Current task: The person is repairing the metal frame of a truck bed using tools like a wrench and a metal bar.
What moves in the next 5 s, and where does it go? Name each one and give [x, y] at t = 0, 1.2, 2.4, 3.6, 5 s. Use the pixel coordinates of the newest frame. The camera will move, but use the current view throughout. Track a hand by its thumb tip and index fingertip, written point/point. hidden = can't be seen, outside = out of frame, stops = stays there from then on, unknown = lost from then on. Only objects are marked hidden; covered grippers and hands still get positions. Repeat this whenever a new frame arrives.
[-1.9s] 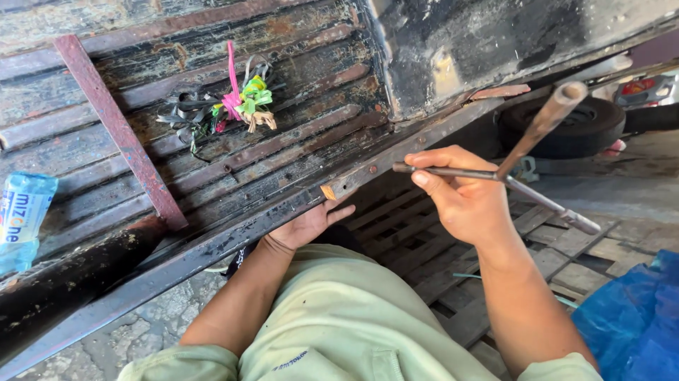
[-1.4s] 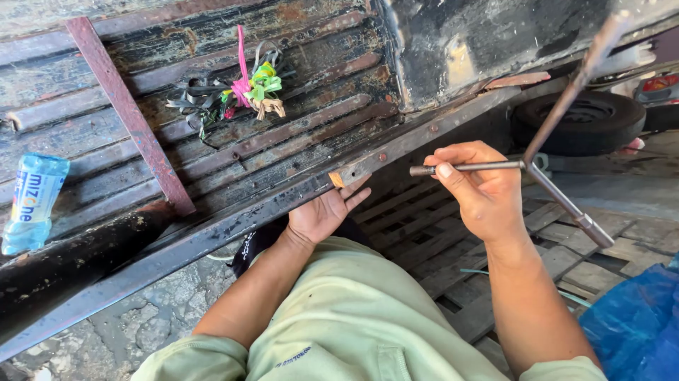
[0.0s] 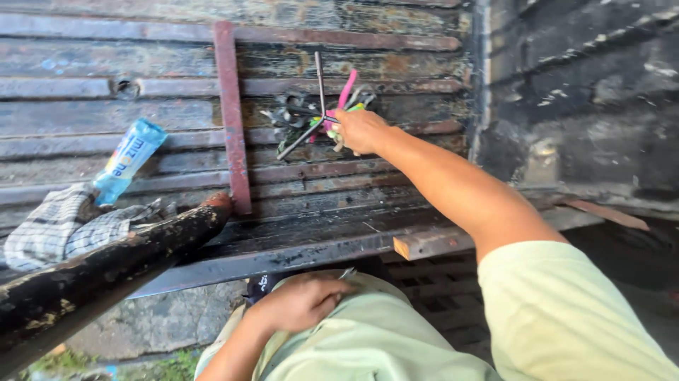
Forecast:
Y-shaped socket wrench: [324, 117] hidden [527, 299] stops
small silver open-end wrench: [346, 275] [533, 267] [508, 246] [588, 291] [551, 296]
left hand: [336, 303]/[352, 294] [520, 289]/[534, 265] [495, 273]/[494, 258] [579, 302]/[587, 293] [565, 288]/[570, 288]
right hand: [338, 128]/[340, 123] [460, 283]/[444, 281] [458, 259]/[456, 241] [512, 262]/[513, 247] [521, 276]/[526, 252]

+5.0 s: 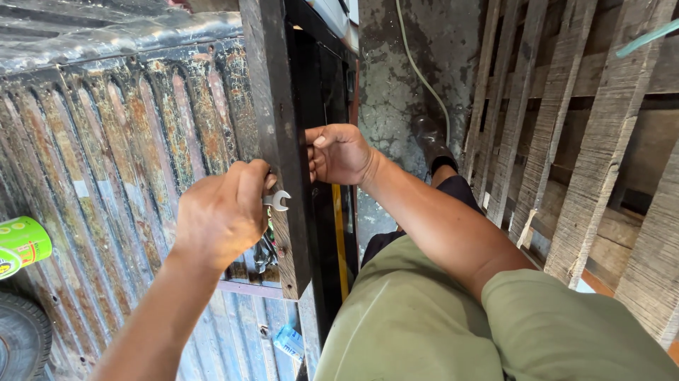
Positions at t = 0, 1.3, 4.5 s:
small silver open-end wrench: [269, 200] [271, 183] hidden
left hand: [266, 175]/[260, 176] [277, 170]/[254, 179] [86, 290]/[92, 268]
right hand: [322, 140]/[287, 146] [318, 132]/[286, 142] [338, 123]/[317, 126]

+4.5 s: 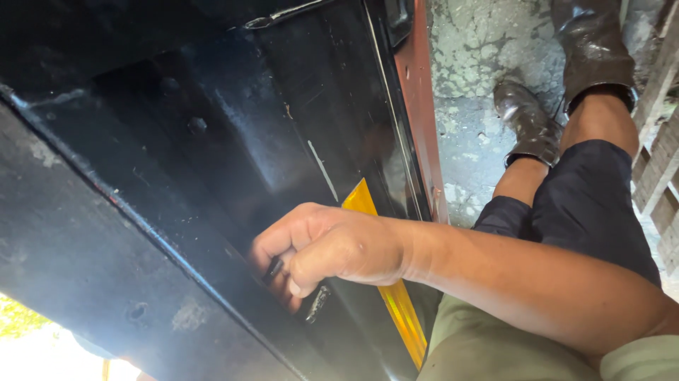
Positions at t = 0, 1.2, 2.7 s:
small silver open-end wrench: hidden outside [219, 339]
left hand: [168, 379]/[170, 353] [192, 356]/[180, 350] [208, 323]/[197, 326]
right hand: [299, 288]/[274, 293] [268, 216]/[255, 229] [269, 199]/[246, 238]

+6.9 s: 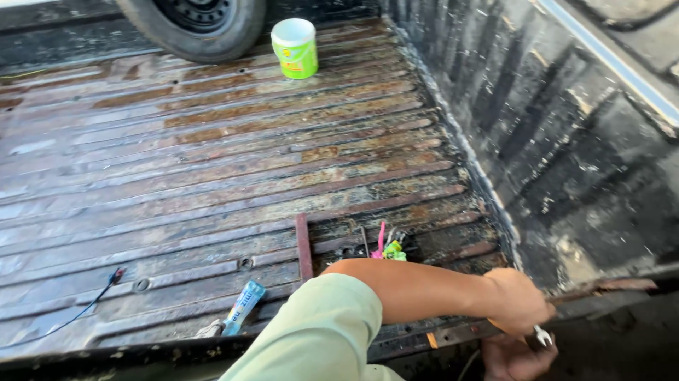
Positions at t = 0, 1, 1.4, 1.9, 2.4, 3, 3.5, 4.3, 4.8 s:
small silver open-end wrench: [541, 334] [543, 338] [540, 339] [538, 335] [542, 332] [539, 331] [534, 347] [533, 340] [534, 337]
left hand: [527, 330]/[528, 319] [532, 325]/[539, 311] [544, 340]/[537, 320] [538, 337]/[538, 318] [538, 333]/[543, 320] [536, 324]/[544, 321] [543, 332]/[545, 325] [545, 338]/[542, 322] [543, 338]/[540, 322]
right hand: [562, 354]/[527, 321] [565, 336]/[540, 303] [561, 356]/[526, 322] [563, 354]/[525, 317] [530, 344]/[521, 319] [530, 349]/[526, 322] [537, 348]/[532, 347] [537, 344]/[527, 344] [540, 345]/[529, 342]

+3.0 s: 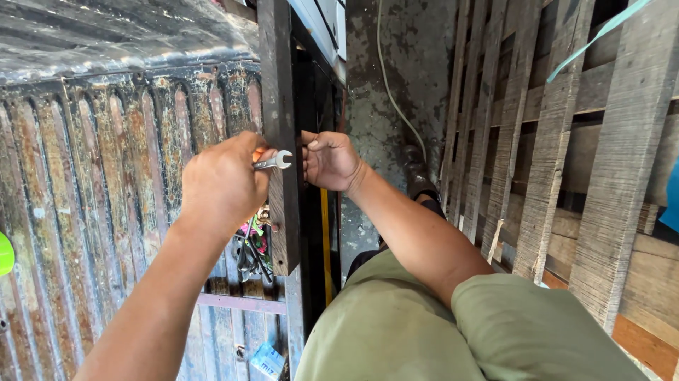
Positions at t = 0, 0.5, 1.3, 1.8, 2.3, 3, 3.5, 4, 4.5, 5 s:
small silver open-end wrench: [269, 162] [283, 177] [275, 177] [275, 170] [271, 177] [266, 162] [266, 167] [272, 172] [269, 161] [269, 154]
left hand: [260, 164]/[258, 154] [268, 162]/[261, 157] [276, 160]/[255, 160] [278, 160]/[258, 158] [271, 171]/[254, 158] [273, 150]/[257, 165] [274, 149]/[255, 159] [273, 164]/[256, 157] [274, 151]/[255, 160] [273, 156]/[253, 158]
right hand: [315, 143]/[287, 137] [314, 137]/[312, 142] [312, 132]/[309, 145] [315, 128]/[307, 142] [316, 124]/[285, 140] [314, 125]/[286, 141] [314, 122]/[287, 140] [313, 122]/[284, 140] [312, 122]/[282, 138] [312, 116]/[278, 135]

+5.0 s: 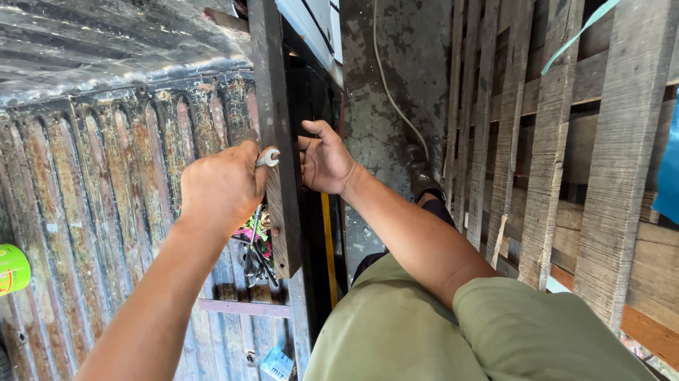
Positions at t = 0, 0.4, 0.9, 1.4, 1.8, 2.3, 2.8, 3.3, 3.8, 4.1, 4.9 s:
small silver open-end wrench: [264, 160] [263, 159] [264, 169] [268, 169] [274, 172] [272, 167] [273, 167] [272, 162] [261, 156] [274, 171] [263, 164]
left hand: [268, 161]/[249, 164] [267, 160]/[249, 169] [267, 172]/[250, 163] [262, 175]/[253, 168] [263, 174]/[258, 168] [272, 170]/[254, 161] [271, 170]/[254, 162] [274, 161]/[255, 162] [269, 156]/[256, 170] [272, 169]/[257, 156] [261, 171]/[265, 158]

